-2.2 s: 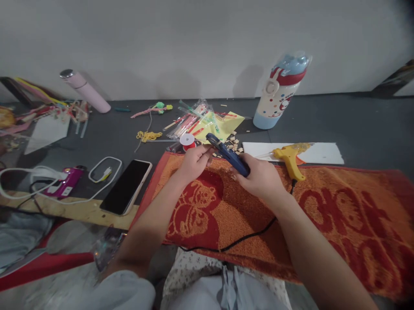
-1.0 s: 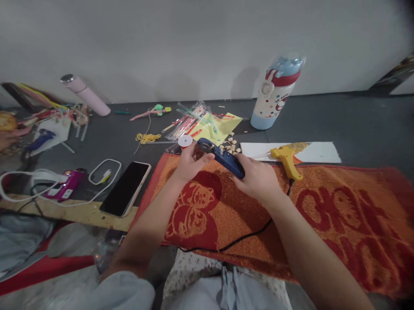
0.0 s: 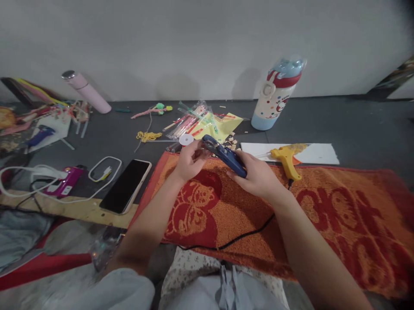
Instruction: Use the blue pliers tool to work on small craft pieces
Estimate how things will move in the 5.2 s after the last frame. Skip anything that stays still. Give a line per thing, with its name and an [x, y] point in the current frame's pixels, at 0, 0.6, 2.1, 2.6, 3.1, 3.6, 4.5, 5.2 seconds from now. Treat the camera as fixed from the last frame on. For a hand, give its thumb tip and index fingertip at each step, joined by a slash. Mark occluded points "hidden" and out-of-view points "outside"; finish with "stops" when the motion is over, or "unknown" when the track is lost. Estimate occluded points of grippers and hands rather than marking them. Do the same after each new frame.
left hand: [213, 152]/[213, 151] [215, 149]/[206, 166] [215, 152]/[215, 149] [214, 155]/[213, 149] [215, 147]/[213, 148] [215, 147]/[211, 161] [219, 149]/[215, 163] [213, 147]/[215, 153]
right hand: [229, 172]/[231, 154] [228, 171]/[231, 150] [234, 172]/[231, 148] [233, 175]/[230, 151] [233, 171]/[233, 148] [232, 169]/[234, 145] [233, 169]/[234, 150] [232, 168]/[234, 153]

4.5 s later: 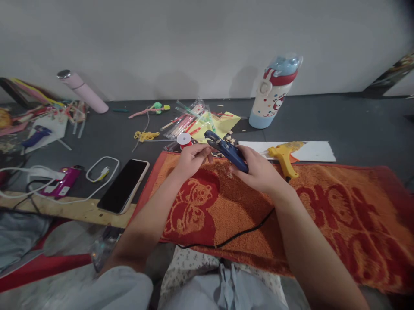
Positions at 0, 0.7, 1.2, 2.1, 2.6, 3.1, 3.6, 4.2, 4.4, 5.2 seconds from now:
left hand: [216, 148]/[212, 162] [210, 146]/[212, 152] [208, 145]/[209, 151] [207, 146]/[209, 151] [208, 145]/[206, 156] [212, 148]/[210, 161] [212, 147]/[210, 160] [209, 149]/[214, 154] [209, 149]/[212, 157] [209, 149]/[211, 153]
right hand: [230, 168]/[231, 149] [229, 166]/[231, 152] [229, 167]/[231, 154] [230, 167]/[231, 152] [231, 166]/[234, 154] stops

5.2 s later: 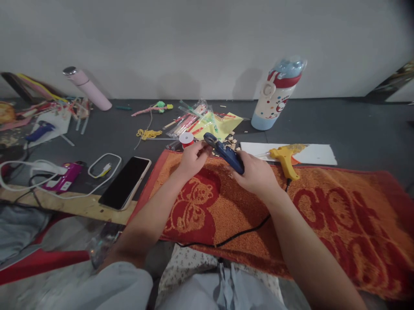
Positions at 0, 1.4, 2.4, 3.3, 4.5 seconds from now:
left hand: [211, 148]/[213, 152] [214, 146]/[210, 156] [215, 147]/[212, 150] [216, 147]/[213, 154] [208, 149]/[204, 159]
right hand: [229, 167]/[234, 156] [225, 167]/[231, 150] [224, 168]/[230, 154] [226, 167]/[232, 158] [224, 169]/[228, 162]

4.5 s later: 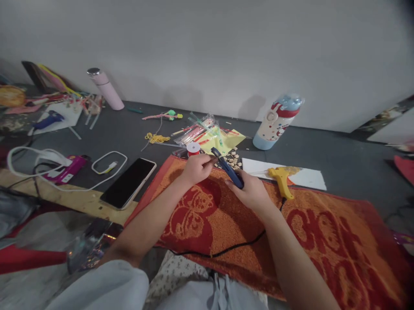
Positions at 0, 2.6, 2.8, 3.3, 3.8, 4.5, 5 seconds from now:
blue cutting pliers: [228, 168] [235, 162] [235, 162] [235, 161] [235, 161] [232, 163] [228, 166]
left hand: [215, 160]/[210, 169] [214, 156]/[214, 154] [215, 156]/[214, 157] [216, 157]/[213, 161] [217, 162]/[215, 157] [207, 157]/[215, 147] [212, 161]/[214, 160]

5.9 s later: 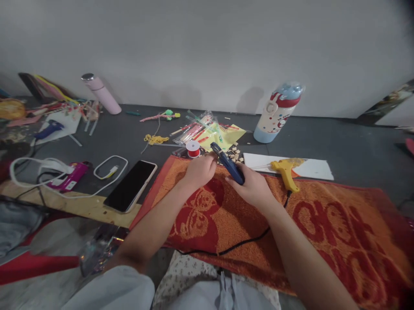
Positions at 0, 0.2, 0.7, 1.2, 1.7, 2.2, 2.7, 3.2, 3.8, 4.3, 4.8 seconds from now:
blue cutting pliers: [228, 164] [228, 163] [228, 163] [230, 160] [234, 156] [227, 160] [229, 160] [234, 158] [228, 160] stops
thin wooden stick: hidden hidden hidden [215, 154] [206, 151] [200, 158] [201, 158] [213, 154] [209, 155] [212, 156] [212, 155]
left hand: [213, 161]/[213, 163] [214, 160]/[214, 163] [213, 161]/[213, 164] [213, 156]/[216, 154] [234, 174]/[233, 165] [236, 178]/[234, 169] [238, 177]/[235, 170] [213, 157]/[216, 150] [213, 156]/[215, 157] stops
right hand: [227, 178]/[232, 167] [227, 178]/[232, 167] [229, 177]/[233, 170] [231, 175]/[235, 168] [232, 174]/[231, 169] [231, 178]/[230, 169] [232, 178]/[231, 169] [234, 173]/[237, 167] [229, 176]/[233, 162] stops

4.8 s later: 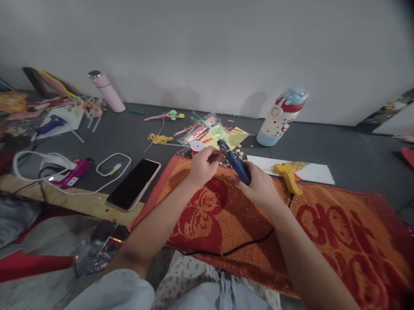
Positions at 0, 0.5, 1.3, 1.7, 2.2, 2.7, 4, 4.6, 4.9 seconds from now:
blue cutting pliers: [234, 161] [234, 161] [232, 161] [244, 155] [231, 158] [227, 159] [237, 158] [237, 162] [239, 162]
thin wooden stick: [219, 155] [219, 155] [220, 153] [231, 155] [206, 155] [201, 159] [220, 154] stops
left hand: [222, 156]/[221, 157] [222, 155]/[223, 157] [220, 154]/[221, 154] [240, 170]/[233, 169] [247, 181]/[241, 162] [245, 183]/[242, 169] [227, 156]/[224, 146] [229, 161]/[228, 151] [230, 161]/[229, 152]
right hand: [235, 176]/[240, 164] [236, 176]/[239, 167] [234, 175]/[238, 170] [236, 169]/[236, 170] [232, 179]/[230, 166] [232, 182]/[230, 165] [244, 175]/[247, 160] stops

